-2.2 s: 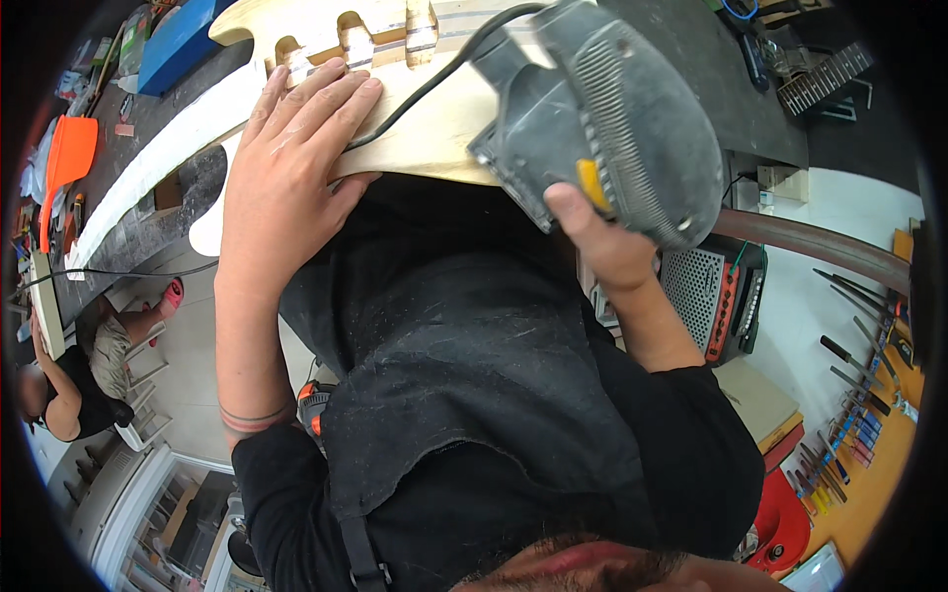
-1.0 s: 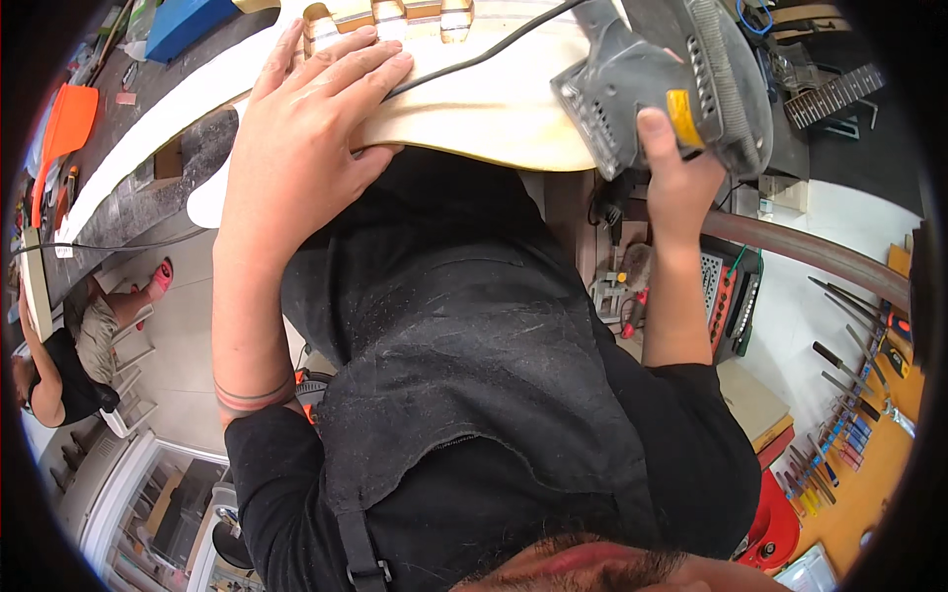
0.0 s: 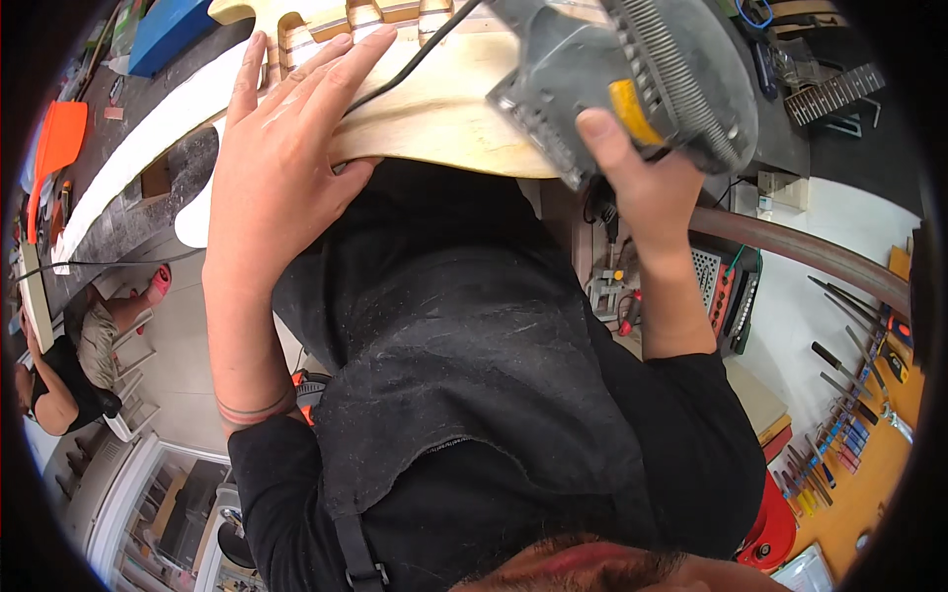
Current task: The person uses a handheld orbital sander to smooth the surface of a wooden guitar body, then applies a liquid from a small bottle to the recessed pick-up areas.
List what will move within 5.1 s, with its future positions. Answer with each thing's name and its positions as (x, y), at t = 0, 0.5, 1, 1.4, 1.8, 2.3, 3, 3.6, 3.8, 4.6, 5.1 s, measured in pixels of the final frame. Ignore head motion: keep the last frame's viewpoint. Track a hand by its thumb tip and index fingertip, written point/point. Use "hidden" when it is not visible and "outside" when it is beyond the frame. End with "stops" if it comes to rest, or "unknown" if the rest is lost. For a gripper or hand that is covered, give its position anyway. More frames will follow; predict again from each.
grey handheld orbital sander: (622, 86) (658, 41) (637, 52) (566, 117) (650, 32) (628, 98) (620, 128) (631, 119) (573, 138) (592, 21) outside
left hand: (350, 145)/(401, 32) (350, 147)/(404, 15) (350, 149)/(394, 7) (349, 153)/(358, 11) (344, 155)/(340, 11) (336, 149)/(349, 5) (340, 145)/(353, 5) (333, 144)/(354, 8) (328, 150)/(342, 18) (328, 155)/(322, 16) (315, 169)/(293, 27)
right hand: (576, 118)/(615, 76) (628, 41)/(662, 14) (603, 60)/(637, 32) (515, 191)/(584, 93) (624, 64)/(652, 29) (593, 143)/(646, 82) (576, 168)/(631, 112) (574, 167)/(624, 107) (519, 189)/(594, 98) (564, 75)/(599, 13) (558, 21)/outside

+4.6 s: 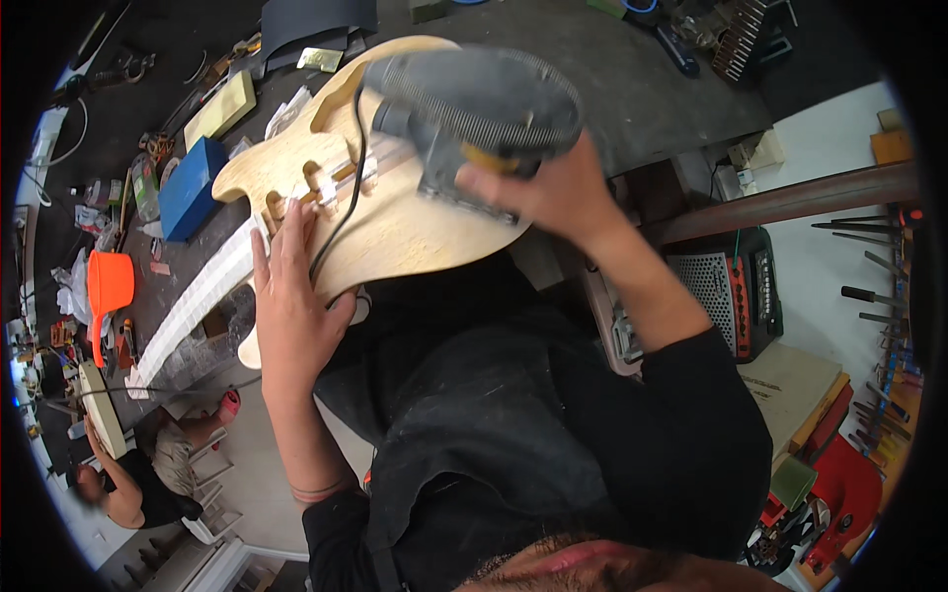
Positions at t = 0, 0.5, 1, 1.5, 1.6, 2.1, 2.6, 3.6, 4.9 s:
grey handheld orbital sander: (471, 126) (460, 84) (454, 137) (457, 72) (462, 48) (462, 132) (463, 67) (440, 23) (439, 65)
left hand: (337, 292)/(293, 200) (331, 303)/(277, 212) (335, 315)/(268, 241) (323, 300)/(225, 232) (325, 296)/(230, 228) (315, 299)/(247, 235) (345, 277)/(315, 216) (432, 54)/outside (421, 90)/(453, 15)
right hand: (464, 186)/(479, 112) (448, 140)/(464, 61) (450, 208)/(460, 120) (454, 125)/(468, 56) (460, 85)/(476, 36) (459, 193)/(464, 109) (458, 105)/(475, 58) (433, 72)/(422, 12) (522, 128)/(530, 120)

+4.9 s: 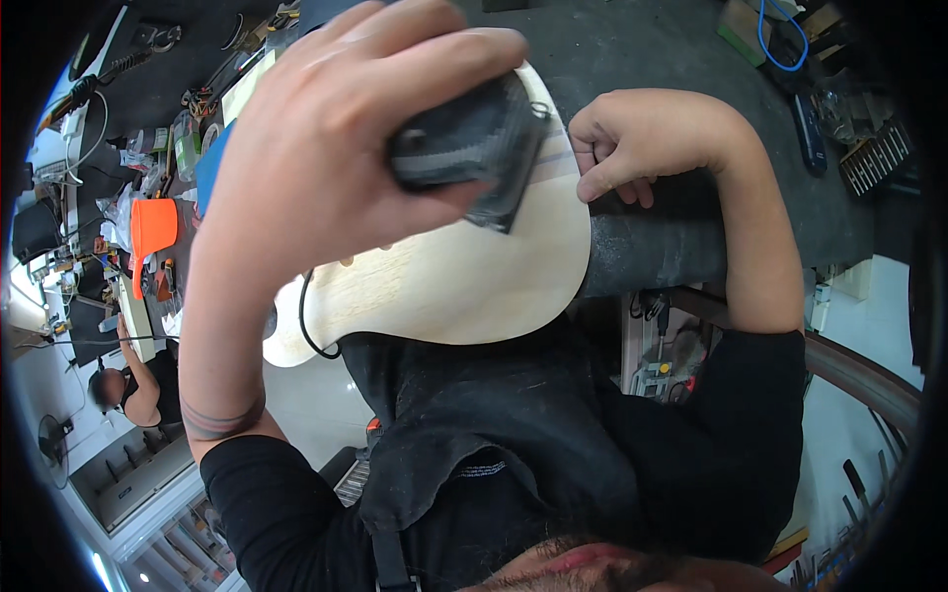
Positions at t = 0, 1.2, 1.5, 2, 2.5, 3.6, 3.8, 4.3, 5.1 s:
grey handheld orbital sander: (471, 145) (491, 136) (425, 118) (428, 151) (436, 131) (500, 175) (450, 100) (485, 290) (530, 242)
left hand: (447, 171)/(503, 61) (476, 137)/(536, 31) (415, 133)/(456, 26) (408, 174)/(455, 65) (427, 147)/(466, 38) (500, 165)/(545, 68) (458, 64)/outside (458, 287)/(536, 244) (512, 237)/(546, 172)
right hand: (591, 193)/(605, 180) (586, 192)/(603, 186) (585, 192)/(603, 187) (586, 194)/(609, 189) (586, 194)/(604, 187) (566, 266)/(598, 188) (568, 263)/(597, 185) (574, 270)/(601, 186) (579, 264)/(599, 184)

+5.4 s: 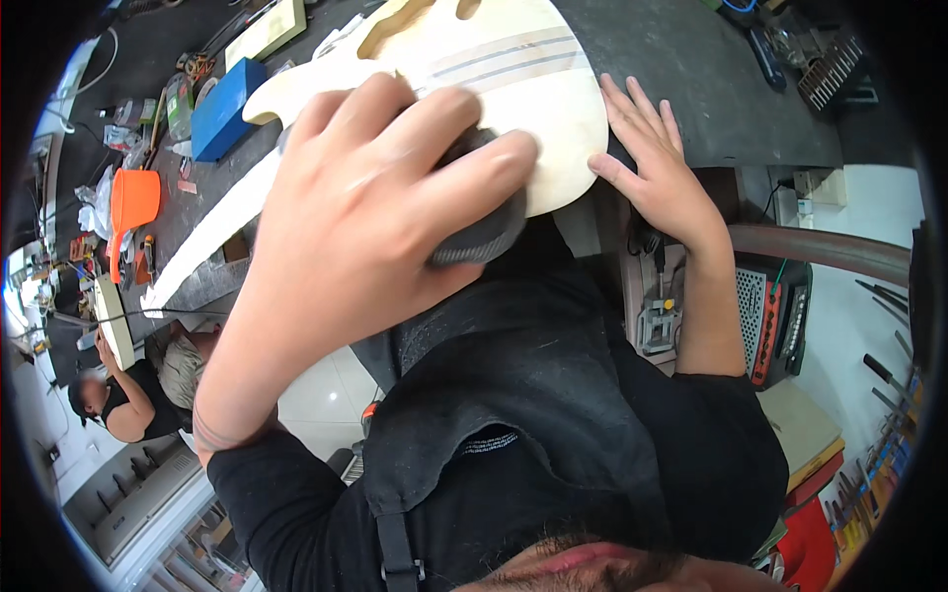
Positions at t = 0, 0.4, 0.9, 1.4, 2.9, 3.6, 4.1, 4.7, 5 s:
grey handheld orbital sander: (477, 222) (546, 64) (547, 97) (468, 212) (596, 77) (573, 159) (602, 41) (554, 53) (569, 90)
left hand: (438, 237)/(511, 152) (526, 62)/outside (575, 51)/outside (433, 225)/(508, 139) (587, 82)/(664, 29) (552, 176)/(656, 102) (611, 44)/outside (628, 19)/outside (650, 62)/(678, 14)
right hand: (590, 160)/(599, 90) (586, 162)/(598, 92) (594, 155)/(600, 89) (588, 154)/(597, 88) (526, 137)/(584, 28) (514, 203)/(575, 81) (555, 84)/outside (553, 60)/outside (581, 97)/(627, 4)

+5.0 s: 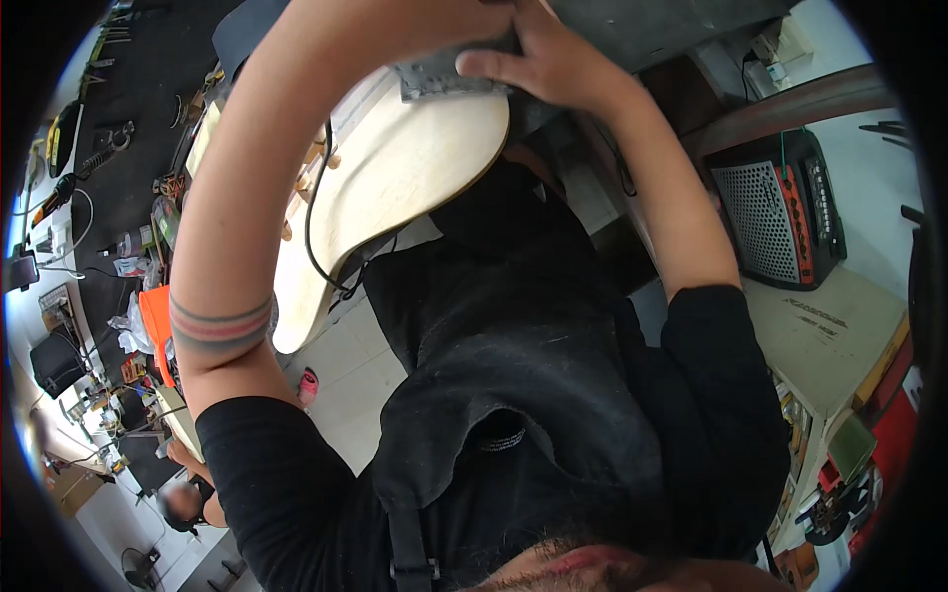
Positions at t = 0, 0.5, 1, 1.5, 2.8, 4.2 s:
grey handheld orbital sander: (441, 71) (455, 91) (457, 124) (414, 191) (371, 93) (361, 5)
left hand: (489, 3)/outside (519, 28)/outside (509, 48)/outside (399, 210)/(460, 86) (452, 122)/(401, 75) (427, 13)/outside
right hand: (455, 71)/outside (477, 93)/outside (475, 125)/(491, 26) (406, 245)/(432, 121) (497, 2)/outside outside/(327, 29)

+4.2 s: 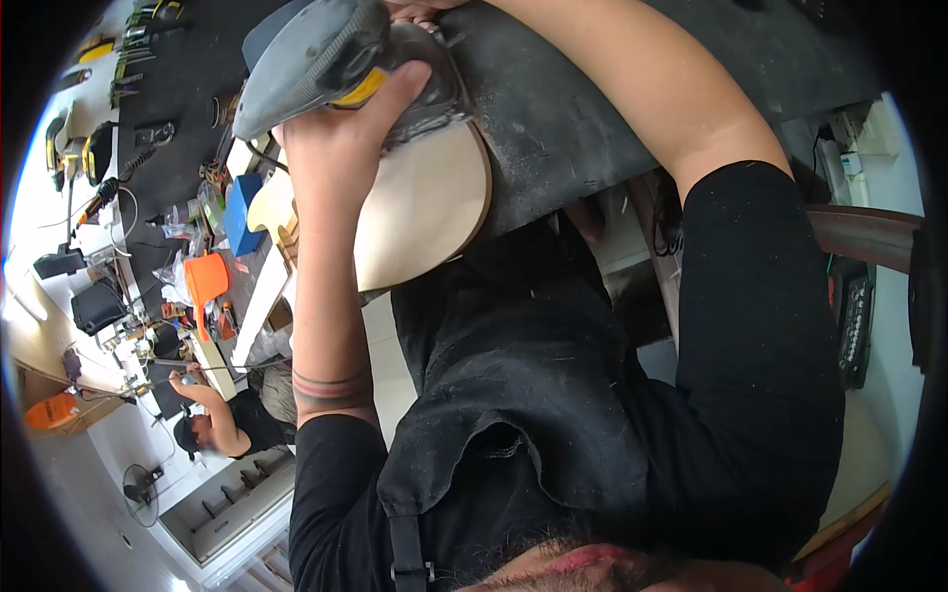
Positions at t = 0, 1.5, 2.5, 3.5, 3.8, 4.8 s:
grey handheld orbital sander: (348, 71) (367, 99) (359, 80) (349, 70) (340, 177) (437, 51)
left hand: (419, 80)/(375, 53) (431, 107)/(383, 66) (410, 76)/(366, 43) (406, 85)/(361, 37) (402, 219)/(351, 150) (489, 144)/(388, 53)
right hand: outside/(354, 49) outside/(352, 31) outside/(367, 36) outside/(365, 11) outside/(368, 29) outside

